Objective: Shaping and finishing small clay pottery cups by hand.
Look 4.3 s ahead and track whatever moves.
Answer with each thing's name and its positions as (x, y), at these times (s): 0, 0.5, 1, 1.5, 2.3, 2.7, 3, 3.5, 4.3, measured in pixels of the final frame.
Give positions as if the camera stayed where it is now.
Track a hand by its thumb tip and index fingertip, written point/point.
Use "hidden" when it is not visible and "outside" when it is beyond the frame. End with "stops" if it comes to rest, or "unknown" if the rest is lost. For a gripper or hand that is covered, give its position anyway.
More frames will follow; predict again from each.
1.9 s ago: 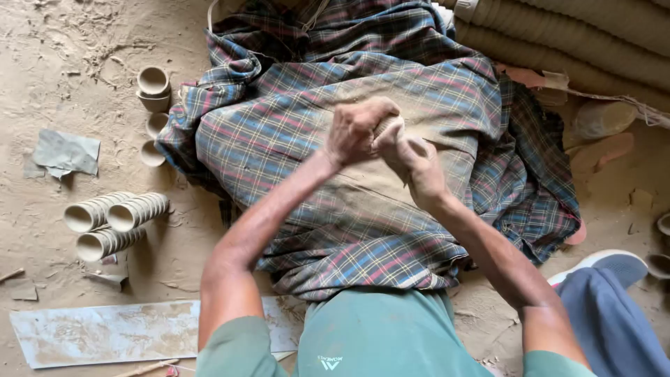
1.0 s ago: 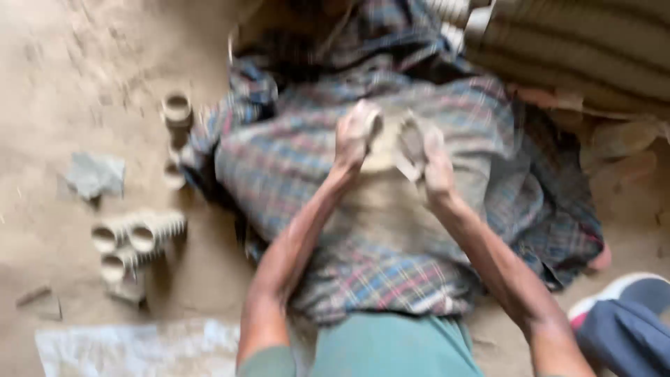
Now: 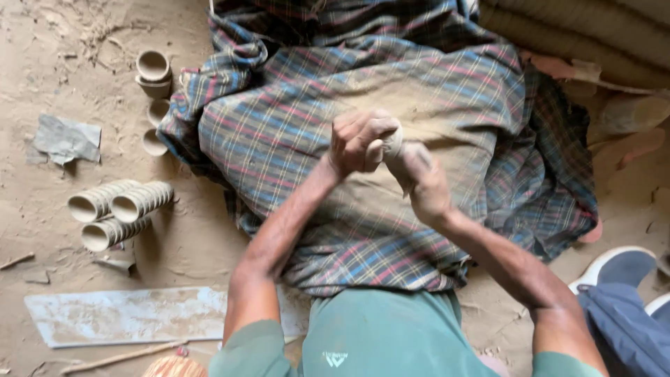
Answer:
small clay cup: (388, 138) (408, 156) (355, 110) (206, 212) (192, 234) (141, 217) stops
small clay cup: (154, 142) (154, 142) (154, 142) (154, 142) (154, 142) (154, 142) (154, 142) (99, 169) (294, 146)
worn piece of sandpaper: (401, 164) (420, 172) (411, 116) (399, 147) (397, 138) (399, 140) (403, 143) (424, 147) (433, 163)
left hand: (381, 140)/(390, 123) (412, 160)/(406, 143) (362, 100)/(348, 105) (167, 219)/(182, 206) (167, 253)/(159, 238) (147, 216)/(144, 224) (140, 211)/(131, 218) (170, 158)/(174, 160) (305, 162)/(294, 156)
right hand: (392, 156)/(385, 147) (410, 150)/(402, 147) (412, 131)/(392, 112) (397, 147)/(379, 132) (392, 143)/(384, 135) (393, 147)/(384, 137) (397, 150)/(387, 140) (417, 154)/(412, 139) (454, 144)/(425, 135)

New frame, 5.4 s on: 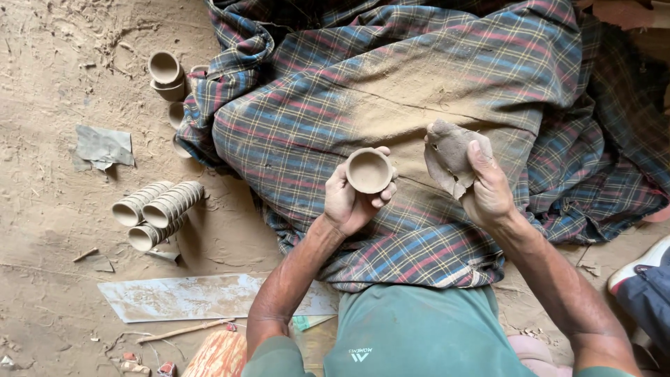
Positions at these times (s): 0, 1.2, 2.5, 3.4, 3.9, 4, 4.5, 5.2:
small clay cup: (368, 171) (418, 169) (430, 162) (429, 170) (423, 171) (428, 173) (431, 179) (428, 183)
worn piece of sandpaper: (451, 156) (443, 153) (457, 150) (449, 144) (444, 139) (448, 139) (450, 144) (459, 142)
left hand: (356, 159)/(387, 152) (421, 176)/(403, 140) (434, 168)/(422, 131) (434, 180)/(447, 142) (437, 168)/(424, 128) (439, 171)/(429, 129) (423, 163)/(452, 150) (443, 175)/(440, 123)
right hand: (475, 139)/(442, 127) (463, 138)/(433, 125) (477, 128)/(438, 104) (463, 126)/(433, 96) (459, 155)/(446, 96) (460, 160)/(452, 97) (463, 133)/(435, 96) (468, 147)/(460, 86)

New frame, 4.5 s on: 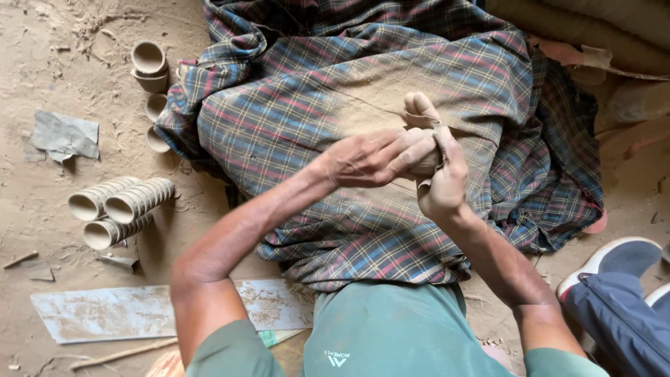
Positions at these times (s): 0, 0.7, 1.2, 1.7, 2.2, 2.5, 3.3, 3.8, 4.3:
small clay cup: (423, 153) (426, 149) (426, 146) (439, 149) (433, 144) (436, 147) (434, 131) (421, 136) (422, 144)
worn piece of sandpaper: (431, 139) (441, 133) (439, 134) (451, 144) (447, 143) (452, 133) (447, 130) (438, 127) (437, 133)
left hand: (406, 159)/(434, 143) (427, 162)/(424, 116) (429, 171)/(429, 124) (433, 152)/(432, 150) (420, 159)/(438, 127) (442, 171)/(439, 123) (417, 150)/(438, 123) (430, 148)/(419, 111) (405, 149)/(428, 119)
right hand: (443, 128)/(418, 98) (449, 136)/(442, 85) (451, 127)/(437, 83) (462, 147)/(473, 85) (462, 115)/(427, 88) (462, 135)/(455, 85) (478, 106)/(425, 81) (459, 136)/(430, 101) (446, 128)/(417, 94)

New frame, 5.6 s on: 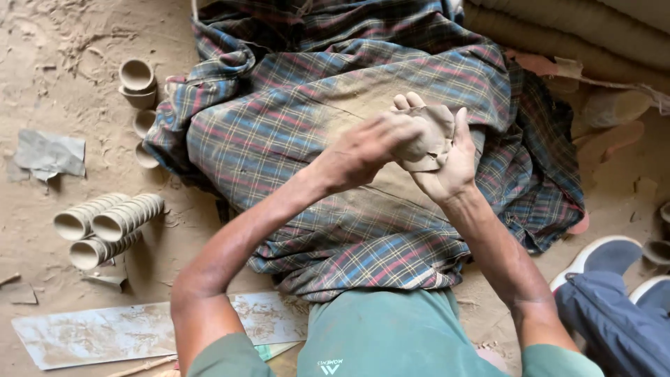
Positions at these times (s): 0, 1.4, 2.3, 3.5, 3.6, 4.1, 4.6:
small clay cup: (411, 139) (412, 145) (422, 156) (408, 133) (400, 127) (375, 133) (362, 130)
left hand: (384, 153)/(423, 136) (416, 149)/(412, 126) (408, 163)/(434, 143) (385, 155)/(413, 128) (398, 153)/(407, 116) (351, 137)/(380, 117) (366, 148)/(359, 100)
right hand: (465, 107)/(410, 95) (467, 145)/(433, 100) (445, 138)/(423, 104) (455, 108)/(402, 103) (474, 103)/(410, 90) (453, 134)/(442, 114) (458, 128)/(442, 117)

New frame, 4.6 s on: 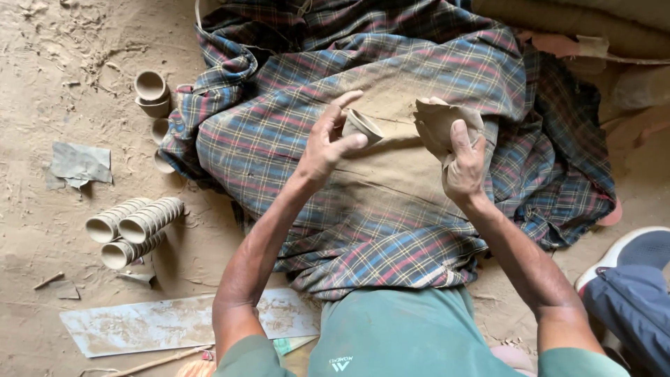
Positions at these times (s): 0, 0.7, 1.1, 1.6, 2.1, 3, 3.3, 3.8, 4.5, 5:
small clay cup: (361, 129) (387, 140) (388, 132) (394, 133) (399, 123) (401, 128) (405, 135) (385, 135) (389, 132) (383, 140)
worn piece of sandpaper: (444, 129) (418, 135) (425, 129) (416, 116) (412, 106) (413, 109) (412, 107) (416, 113) (415, 132) (421, 132)
left hand: (366, 147)/(358, 98) (365, 130)/(390, 140) (384, 155)/(392, 143) (405, 157)/(402, 146) (392, 140)/(399, 126) (394, 135)/(400, 128) (406, 143)/(409, 139) (365, 135)/(384, 128) (387, 152)/(395, 127) (375, 155)/(382, 140)
right hand: (461, 123)/(445, 111) (437, 124)/(412, 112) (433, 128)/(425, 97) (427, 130)/(411, 91) (431, 117)/(420, 70) (439, 94)/(403, 71) (443, 91)/(407, 72) (447, 95)/(412, 73) (441, 111)/(401, 97) (452, 118)/(420, 104)

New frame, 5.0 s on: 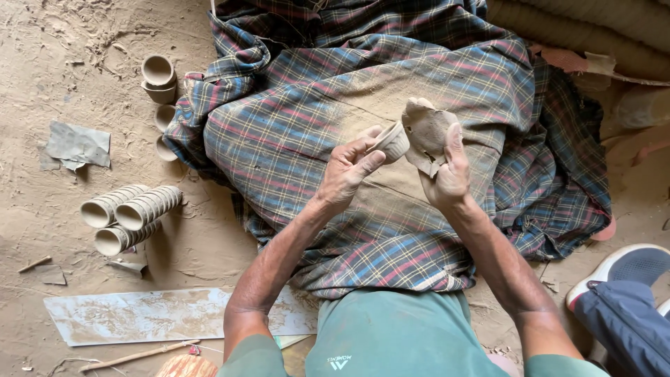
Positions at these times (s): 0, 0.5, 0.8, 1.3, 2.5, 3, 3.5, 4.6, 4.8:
small clay cup: (390, 143) (387, 150) (404, 146) (409, 141) (380, 138) (381, 149) (387, 135) (389, 123) (384, 132)
worn piece of sandpaper: (428, 137) (430, 137) (431, 134) (436, 138) (445, 133) (399, 163) (418, 126) (403, 144) (400, 158)
left hand: (381, 158)/(389, 144) (396, 177)/(378, 127) (409, 171)/(404, 129) (415, 169)/(403, 119) (366, 143)/(389, 124) (374, 121)/(399, 138) (376, 105)/(399, 120) (381, 104)/(400, 110) (373, 110)/(386, 99)
right hand: (460, 125)/(428, 110) (463, 125)/(429, 103) (457, 133)/(430, 99) (475, 137)/(425, 100) (455, 152)/(443, 125) (399, 164)/(382, 150) (404, 153)/(386, 138) (388, 155)/(385, 142) (411, 136)/(389, 134)

